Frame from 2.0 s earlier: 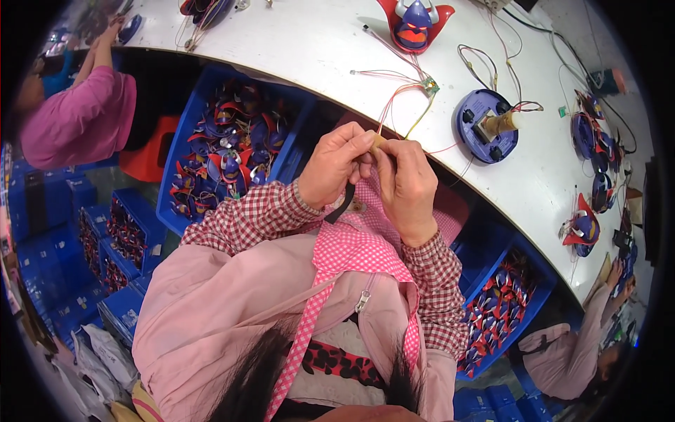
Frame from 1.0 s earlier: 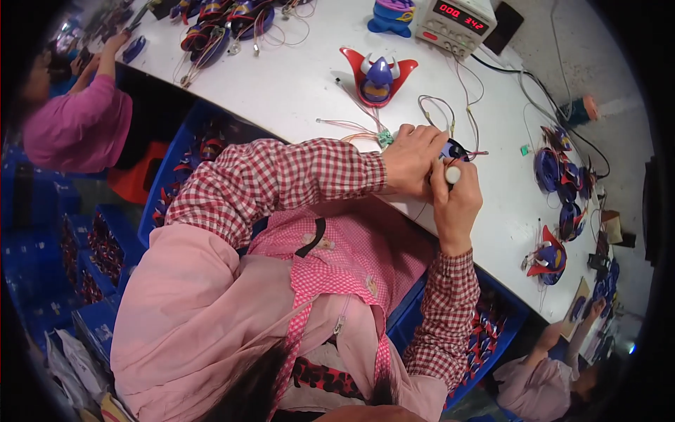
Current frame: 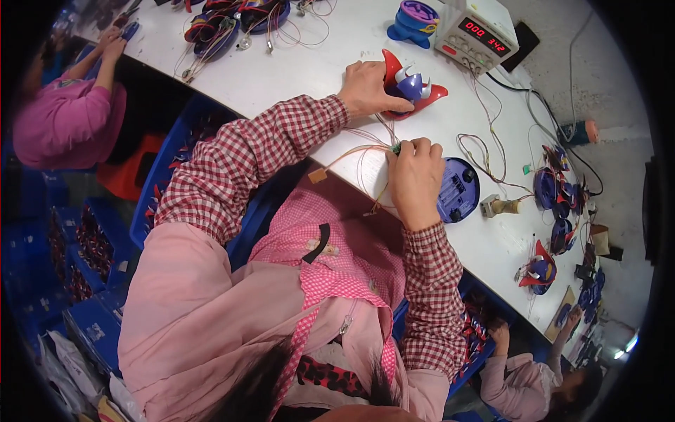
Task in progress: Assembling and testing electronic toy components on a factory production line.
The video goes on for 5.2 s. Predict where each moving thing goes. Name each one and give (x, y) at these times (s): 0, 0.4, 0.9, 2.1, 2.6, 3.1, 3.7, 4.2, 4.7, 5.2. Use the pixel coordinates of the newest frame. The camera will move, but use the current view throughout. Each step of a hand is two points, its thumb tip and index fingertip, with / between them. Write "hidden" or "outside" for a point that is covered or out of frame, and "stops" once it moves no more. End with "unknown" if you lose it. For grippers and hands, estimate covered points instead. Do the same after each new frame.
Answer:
purple horned toy head with red cape: (409, 91) (430, 107) (483, 159) (143, 37) hidden hidden hidden hidden hidden hidden
round purple toy base: (457, 190) (457, 190) (457, 190) (141, 48) hidden hidden hidden hidden hidden hidden
small circuit boards with wire harness: (390, 150) (438, 164) (430, 182) hidden hidden hidden hidden hidden hidden hidden
purple horned toy head with red cape: (539, 269) (539, 269) (539, 269) (539, 269) (539, 269) (539, 269) (533, 257) (583, 286) (425, 149) (395, 88)
round purple toy base: hidden hidden hidden hidden hidden (541, 274) (541, 273) (562, 297) (480, 247) (465, 210)
small circuit boards with wire harness: hidden hidden hidden hidden hidden (512, 263) (520, 275) (530, 293) (383, 197) (367, 139)
left hand: (410, 111)/(387, 80) (432, 122)/(431, 93) (474, 172)/(480, 151) (133, 41)/(134, 28) (152, 22)/(155, 20) outside (521, 275)/(542, 245) (561, 307)/(597, 272) (393, 148)/(453, 129) (373, 92)/(409, 83)
right hand: (395, 153)/(408, 144) (449, 162)/(448, 160) (476, 189)/(486, 181) (374, 169)/(380, 157) (536, 263)/(536, 259) (548, 281)/(550, 287) (546, 283)/(545, 283) (559, 308)/(556, 307) (502, 248)/(497, 252) (483, 217)/(476, 223)

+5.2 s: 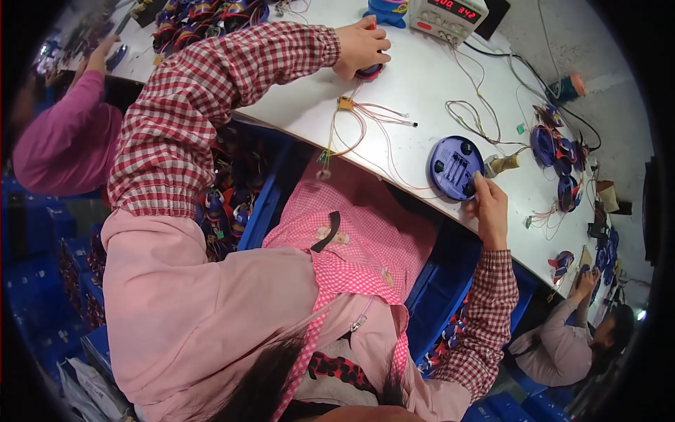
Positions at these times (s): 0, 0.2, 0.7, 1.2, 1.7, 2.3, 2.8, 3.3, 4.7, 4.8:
wired battery test probe with tan handle: (502, 164) (502, 164) (526, 166) (499, 177) (495, 175) (479, 172) stops
round purple toy base: (456, 168) (470, 172) stops
small circuit boards with wire harness: (346, 107) (346, 107) (346, 107) (346, 107) (346, 107) (346, 107) (351, 108) (348, 122) (359, 119) (351, 120)
left hand: (348, 71)/(381, 57) (367, 73)/(396, 57) (463, 146)/(453, 126) (467, 139)/(467, 129) (467, 138)/(467, 131) (300, 147)/(297, 131) (330, 161)/(337, 160) (330, 169)/(336, 166) (329, 170)/(333, 162) (325, 169)/(328, 160)
right hand: (477, 178)/(472, 185) (497, 189)/(500, 187) (535, 162)/(529, 159) (492, 176)/(503, 169) (485, 172)/(494, 170) (476, 195)/(486, 188) (368, 102)/(371, 94) (350, 109)/(355, 103) (375, 103)/(378, 92) (374, 144)/(376, 126)

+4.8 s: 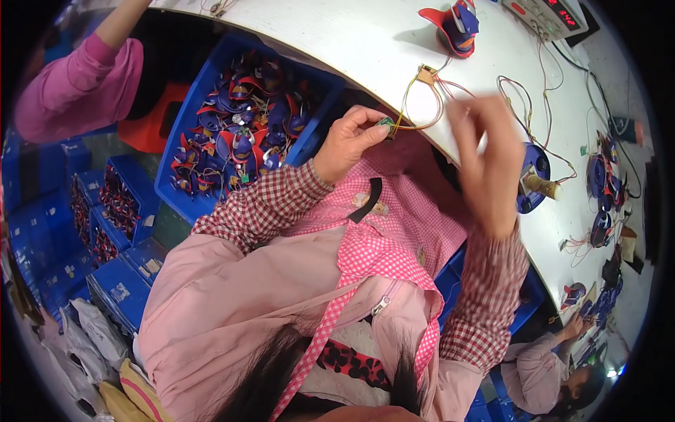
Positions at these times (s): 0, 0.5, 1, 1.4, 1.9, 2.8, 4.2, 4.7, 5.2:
small circuit boards with wire harness: (424, 84) (425, 91) (424, 96) (427, 99) (426, 94) (422, 89) (421, 96) (413, 88) (416, 79)
left hand: (385, 127)/(389, 118) (384, 130)/(391, 120) (389, 135)/(397, 125) (395, 140)/(404, 131) (405, 154)/(409, 150) (407, 154)/(404, 154) (411, 160)/(411, 160) (403, 154)/(406, 152) (484, 205)/(517, 139)
right hand: (449, 121)/(455, 102) (383, 151)/(385, 139) (413, 166)/(410, 168) (426, 172)/(419, 173) (424, 169)/(417, 169) (411, 172)/(418, 167) (415, 175)/(426, 167) (411, 171)/(423, 159) (541, 212)/(557, 208)

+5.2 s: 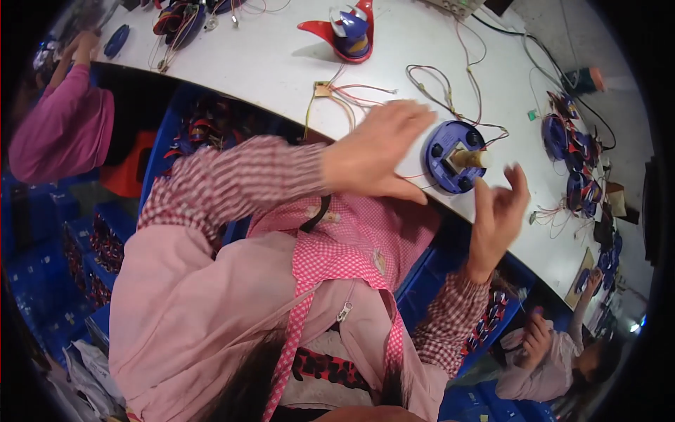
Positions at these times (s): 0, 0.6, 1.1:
wired battery test probe with tan handle: (466, 159) (503, 170) (516, 165)
left hand: (414, 191)/(430, 119) (447, 193)/(468, 124) (340, 80)/(315, 44)
right hand: (480, 183)/(500, 174) (503, 164)/(505, 167) (532, 160)/(535, 157)

